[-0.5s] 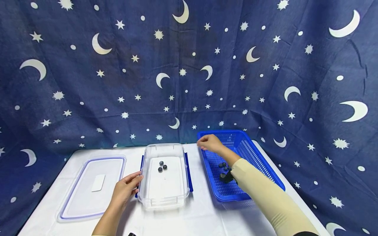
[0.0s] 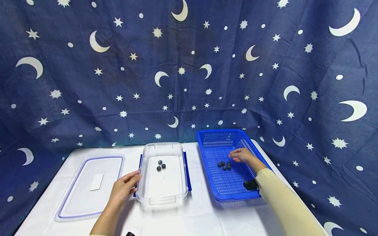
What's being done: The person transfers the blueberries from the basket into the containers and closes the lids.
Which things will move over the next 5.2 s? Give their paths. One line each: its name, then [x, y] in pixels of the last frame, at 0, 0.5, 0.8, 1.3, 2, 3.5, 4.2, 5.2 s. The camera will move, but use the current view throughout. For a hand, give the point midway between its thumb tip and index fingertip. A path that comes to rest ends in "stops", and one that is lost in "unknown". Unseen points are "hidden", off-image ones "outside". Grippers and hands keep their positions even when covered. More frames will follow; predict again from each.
dark round blueberry: [229, 164] [228, 163] [228, 164] [228, 164] [229, 163] [222, 156] [212, 151] [185, 149]
right hand: [232, 156] [231, 163] [231, 164] [231, 165] [230, 164] [224, 155] [213, 151] [187, 149]

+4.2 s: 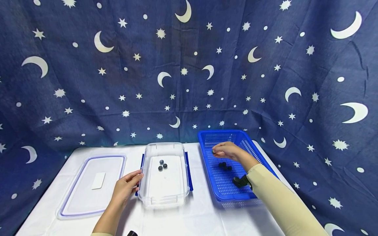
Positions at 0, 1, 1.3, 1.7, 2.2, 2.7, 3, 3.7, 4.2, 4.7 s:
dark round blueberry: [214, 151] [187, 149] [180, 149] [171, 151] [167, 156] [166, 159] stops
right hand: [214, 151] [189, 149] [181, 150] [172, 151] [168, 157] [168, 159] [171, 160] [171, 162] [169, 155] [194, 140]

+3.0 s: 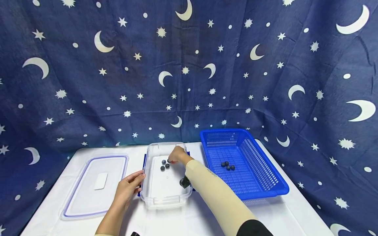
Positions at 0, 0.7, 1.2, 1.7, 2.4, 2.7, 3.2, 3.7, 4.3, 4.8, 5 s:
dark round blueberry: [233, 168] [233, 168] [233, 168] [233, 168] [233, 168] [233, 168] [232, 168] [232, 168] [234, 162] [230, 157] [227, 155]
right hand: [173, 160] [173, 162] [171, 155] [196, 139] [235, 162] [234, 167] [234, 169] [233, 170] [234, 164] [231, 157] [227, 156]

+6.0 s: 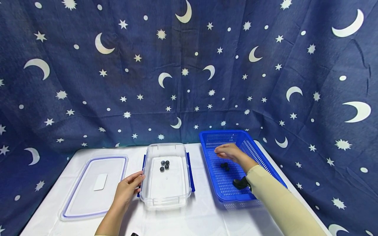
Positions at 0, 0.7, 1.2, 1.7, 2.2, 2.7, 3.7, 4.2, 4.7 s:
dark round blueberry: [216, 151] [207, 148] [203, 145] [197, 144] [185, 146] [174, 152] [170, 163] [171, 165] [168, 170]
right hand: [216, 151] [208, 147] [205, 144] [198, 144] [186, 147] [174, 152] [173, 164] [175, 165] [173, 161]

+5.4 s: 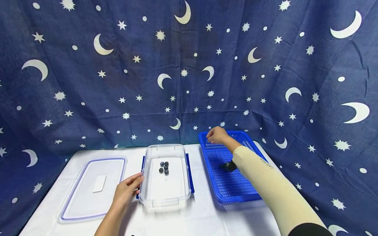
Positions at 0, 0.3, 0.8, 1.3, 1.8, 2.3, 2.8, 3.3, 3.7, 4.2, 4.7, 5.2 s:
dark round blueberry: [225, 165] [225, 165] [225, 165] [225, 165] [225, 165] [226, 165] [227, 160] [225, 157] [218, 154] [211, 151] [207, 149] [205, 147]
right hand: [210, 141] [225, 144] [230, 160] [228, 166] [227, 166] [228, 166] [229, 162] [225, 157] [219, 155] [213, 152] [208, 151] [206, 146]

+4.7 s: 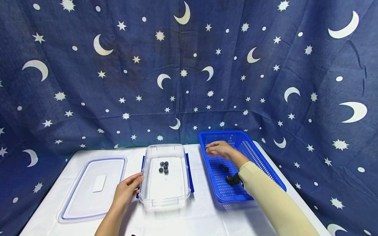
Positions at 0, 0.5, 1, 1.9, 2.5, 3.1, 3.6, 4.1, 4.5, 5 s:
dark round blueberry: [207, 149] [204, 146] [195, 145] [179, 148] [170, 152] [169, 156] [168, 161] [169, 163] [169, 166] [170, 166]
right hand: [208, 150] [205, 146] [196, 146] [179, 148] [171, 153] [170, 157] [173, 161] unknown

